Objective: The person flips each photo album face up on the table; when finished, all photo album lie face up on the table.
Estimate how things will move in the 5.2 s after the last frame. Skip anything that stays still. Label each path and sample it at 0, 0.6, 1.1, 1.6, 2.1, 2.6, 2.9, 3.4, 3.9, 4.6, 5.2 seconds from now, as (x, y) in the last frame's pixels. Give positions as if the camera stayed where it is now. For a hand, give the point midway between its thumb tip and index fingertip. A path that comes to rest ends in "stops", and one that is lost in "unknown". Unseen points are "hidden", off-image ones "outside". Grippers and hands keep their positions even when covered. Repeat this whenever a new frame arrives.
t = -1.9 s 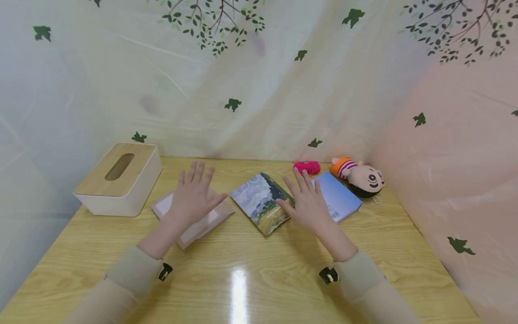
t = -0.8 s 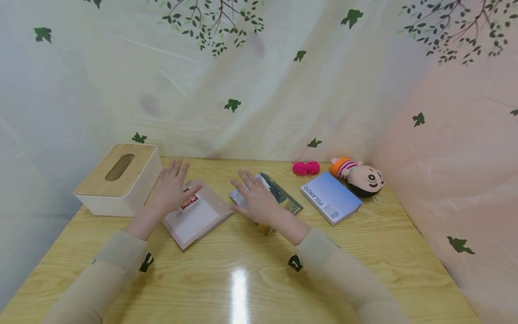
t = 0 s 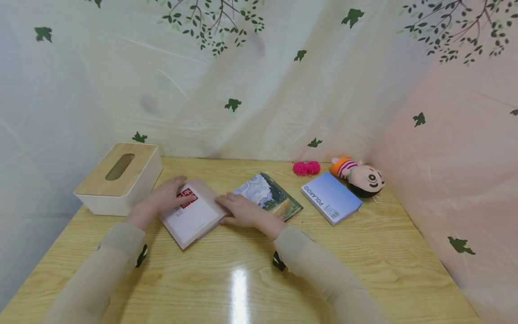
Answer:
pale pink photo album with red characters: (193, 213) (192, 212) (193, 211) (192, 212) (193, 209) (197, 206) (201, 203) (207, 200) (211, 197) (208, 199) (203, 202)
left hand: (192, 187) (191, 188) (192, 187) (193, 186) (192, 182) (193, 178) (192, 176) (191, 171) (192, 175) (189, 176) (183, 180)
right hand: (218, 209) (218, 209) (219, 207) (219, 207) (219, 206) (220, 203) (220, 201) (221, 200) (222, 200) (219, 203) (217, 210)

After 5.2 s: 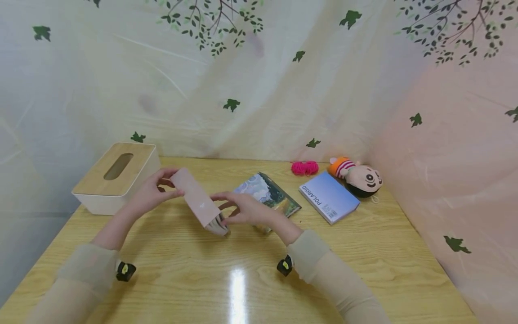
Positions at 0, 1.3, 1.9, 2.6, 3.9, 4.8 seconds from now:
pale pink photo album with red characters: (202, 202) (201, 211) (200, 213) (197, 214) (206, 219) (206, 219)
left hand: (182, 180) (175, 193) (174, 201) (172, 204) (208, 178) (246, 182)
right hand: (216, 210) (220, 221) (221, 222) (217, 224) (255, 210) (296, 199)

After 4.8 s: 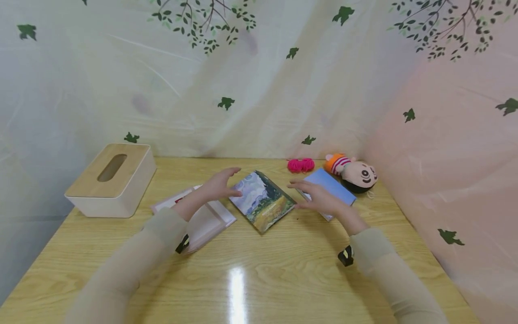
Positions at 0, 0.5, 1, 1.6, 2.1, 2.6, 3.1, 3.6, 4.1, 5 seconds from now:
landscape painting photo album: (261, 201) (261, 201) (261, 201) (261, 201) (262, 199) (268, 197) (272, 194) (276, 190) (280, 185) (279, 186)
left hand: (242, 180) (245, 186) (247, 191) (247, 189) (249, 181) (253, 177) (257, 174) (259, 170) (260, 167) (257, 164)
right hand: (292, 196) (289, 200) (288, 200) (287, 200) (289, 198) (292, 193) (297, 190) (298, 189) (300, 187) (298, 192)

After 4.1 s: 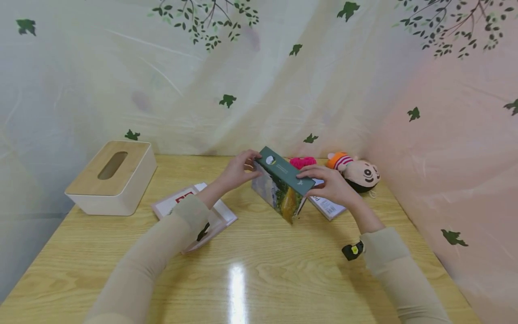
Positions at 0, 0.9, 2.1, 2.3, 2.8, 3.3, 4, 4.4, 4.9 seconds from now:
landscape painting photo album: (282, 184) (281, 185) (272, 190) (270, 191) (267, 193) (266, 196) (265, 199) stops
left hand: (262, 166) (259, 162) (249, 167) (249, 168) (247, 171) (246, 179) (240, 189) (237, 192) (235, 195)
right hand: (302, 187) (300, 191) (290, 198) (288, 200) (283, 204) (281, 209) (276, 216) (273, 219) (269, 222)

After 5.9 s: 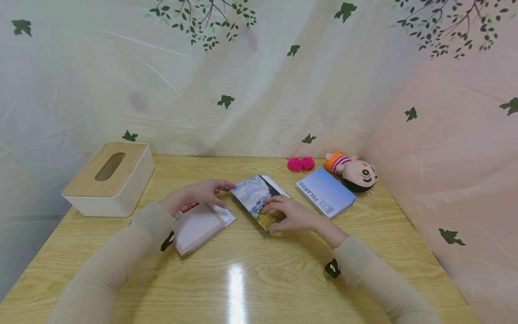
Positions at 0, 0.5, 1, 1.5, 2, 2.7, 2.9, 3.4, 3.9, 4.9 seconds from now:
left hand: (233, 196) (237, 186) (256, 179) (280, 182) (293, 188) (300, 199) stops
right hand: (266, 222) (282, 209) (312, 191) (330, 184) (342, 191) (347, 199) (347, 197) (346, 197) (346, 196) (345, 190)

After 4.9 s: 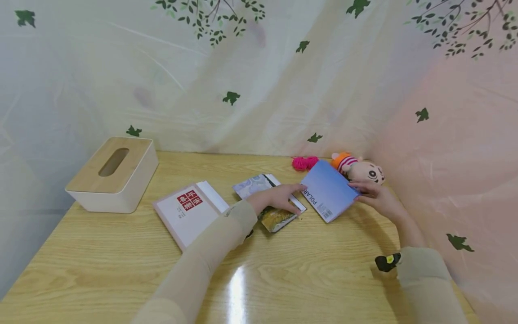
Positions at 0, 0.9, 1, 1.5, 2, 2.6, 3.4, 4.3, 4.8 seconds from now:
blue Polaroid photo album: (329, 191) (325, 188) (324, 188) (321, 188) (321, 187) (324, 189) (321, 196) (322, 202) (325, 202)
left hand: (306, 200) (304, 181) (304, 176) (308, 172) (306, 174) (306, 179) (298, 191) (297, 201) (301, 205)
right hand: (352, 192) (346, 192) (345, 193) (339, 189) (337, 189) (338, 193) (331, 205) (328, 215) (334, 217)

